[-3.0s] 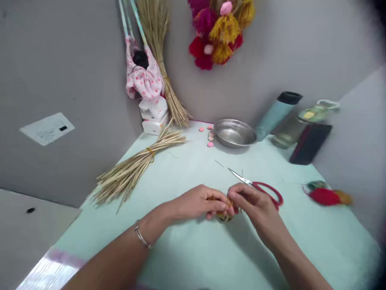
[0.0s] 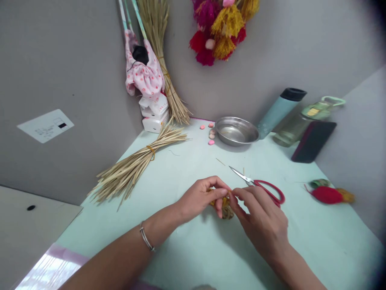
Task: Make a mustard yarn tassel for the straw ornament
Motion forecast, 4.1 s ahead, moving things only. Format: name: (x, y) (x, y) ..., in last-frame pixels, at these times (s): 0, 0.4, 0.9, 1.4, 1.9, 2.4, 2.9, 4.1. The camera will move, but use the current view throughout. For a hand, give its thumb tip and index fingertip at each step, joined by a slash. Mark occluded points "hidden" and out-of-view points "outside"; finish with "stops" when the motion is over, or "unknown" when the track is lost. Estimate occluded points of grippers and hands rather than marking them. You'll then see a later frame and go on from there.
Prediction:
mustard yarn tassel: (215, 201) (214, 196) (217, 200) (221, 200) (222, 202) (221, 202) (223, 204) (222, 199)
left hand: (230, 190)/(230, 194) (219, 176)/(220, 184) (225, 180)/(221, 191) (223, 180)/(222, 189) (228, 185)/(225, 194) (234, 195)/(230, 196) (230, 186)/(226, 190) (230, 191)/(231, 193)
right hand: (235, 196)/(232, 195) (237, 196)/(227, 195) (253, 188)/(255, 211) (234, 190)/(235, 195) (234, 187)/(232, 195) (234, 189)/(232, 194) (229, 199)/(225, 212) (227, 200)/(227, 212)

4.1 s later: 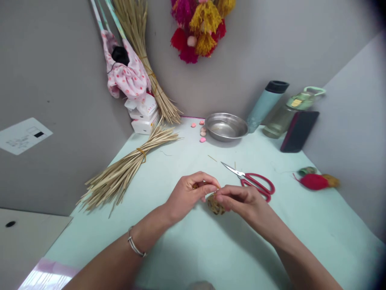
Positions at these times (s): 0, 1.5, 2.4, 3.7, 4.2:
left hand: (218, 187)/(219, 189) (217, 191)/(214, 182) (224, 197)/(219, 193) (214, 182)/(214, 175) (217, 183)/(217, 187)
right hand: (216, 196)/(217, 208) (221, 191)/(222, 196) (220, 189)/(223, 194) (228, 184)/(229, 190) (234, 180)/(234, 187)

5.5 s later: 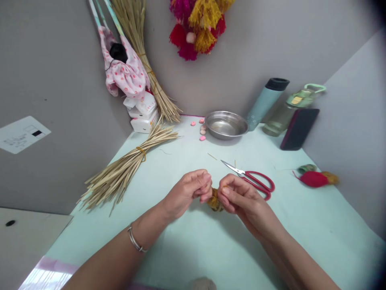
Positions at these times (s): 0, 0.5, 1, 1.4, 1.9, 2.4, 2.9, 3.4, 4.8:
mustard yarn tassel: (213, 199) (212, 196) (209, 187) (210, 187) (210, 188) (215, 195) (214, 198) (216, 193) (221, 188)
left hand: (211, 174)/(200, 189) (219, 184)/(219, 192) (222, 190)/(219, 182) (221, 191)/(219, 185) (221, 186)/(223, 183) (221, 185)/(220, 191) (219, 183)/(218, 187) (208, 171)/(208, 180) (218, 179)/(216, 187)
right hand: (221, 186)/(224, 194) (219, 184)/(221, 191) (222, 185)/(219, 189) (222, 185)/(220, 187) (221, 189)/(223, 189) (229, 189)/(226, 189) (226, 188)/(221, 185) (228, 176)/(222, 180) (218, 191)/(217, 176)

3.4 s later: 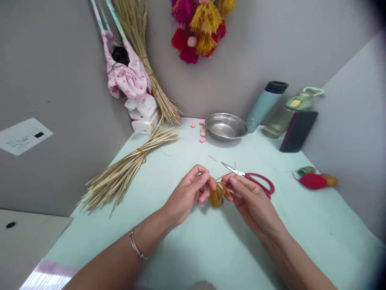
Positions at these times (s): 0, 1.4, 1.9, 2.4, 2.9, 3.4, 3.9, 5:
mustard yarn tassel: (217, 196) (222, 190) (229, 180) (225, 181) (224, 184) (208, 164) (194, 155) (204, 162)
red-handled scissors: (248, 176) (248, 176) (248, 176) (248, 176) (248, 176) (245, 177) (247, 176) (229, 190)
left hand: (209, 173)/(209, 183) (219, 181)/(217, 189) (192, 160)/(194, 167) (193, 163)/(187, 155) (220, 187)/(216, 187) (203, 168)/(202, 170) (190, 159)/(189, 161) (200, 167)/(198, 166)
right hand: (228, 178)/(223, 183) (219, 194)/(218, 178) (234, 174)/(231, 175) (230, 177)/(228, 179) (235, 175)/(229, 175) (251, 182)/(245, 177) (249, 174)/(234, 169) (250, 177)/(215, 186)

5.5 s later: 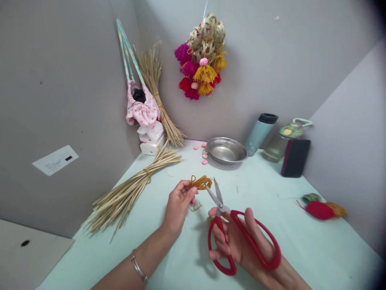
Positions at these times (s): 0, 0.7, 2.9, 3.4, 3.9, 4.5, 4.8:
mustard yarn tassel: (201, 183) (209, 189) (203, 187) (200, 187) (213, 202) (204, 193) (203, 190)
red-handled scissors: (227, 216) (233, 212) (224, 231) (230, 223) (236, 216) (241, 213) (226, 225)
left hand: (197, 187)/(195, 188) (204, 193)/(203, 197) (196, 186)/(194, 186) (193, 185)/(193, 183) (210, 202)/(208, 204) (198, 189)/(196, 191) (200, 190)/(198, 194)
right hand: (243, 205)/(210, 209) (246, 203)/(219, 207) (238, 240)/(208, 231) (239, 223)/(214, 218) (249, 214)/(219, 216) (257, 210)/(225, 209) (243, 220)/(208, 217)

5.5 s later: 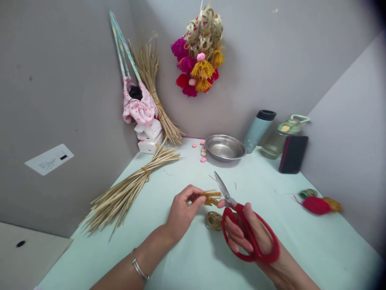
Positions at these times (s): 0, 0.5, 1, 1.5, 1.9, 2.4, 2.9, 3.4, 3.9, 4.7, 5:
mustard yarn tassel: (209, 197) (201, 186) (220, 212) (221, 212) (221, 212) (198, 176) (204, 182) (210, 197) (217, 215) (213, 230) (212, 228)
red-handled scissors: (235, 209) (262, 196) (257, 203) stops
woven straw ball: (213, 220) (213, 220) (213, 220) (213, 220) (213, 220) (228, 201) (236, 198) (229, 201) (219, 206) (236, 192) (236, 192)
left hand: (205, 196)/(206, 198) (196, 185)/(200, 188) (218, 210)/(217, 210) (222, 228)/(215, 215) (214, 211)/(212, 208) (189, 179)/(189, 184) (194, 183)/(194, 188) (225, 228)/(224, 226) (215, 208)/(216, 214) stops
right hand: (244, 199)/(221, 206) (260, 199)/(261, 197) (225, 217)/(231, 188) (218, 225)/(206, 202) (227, 216)/(217, 205) (229, 208)/(226, 193) (238, 196)/(240, 188) (215, 229)/(212, 199) (219, 214)/(212, 205) (218, 211)/(216, 213) (216, 213)/(217, 217)

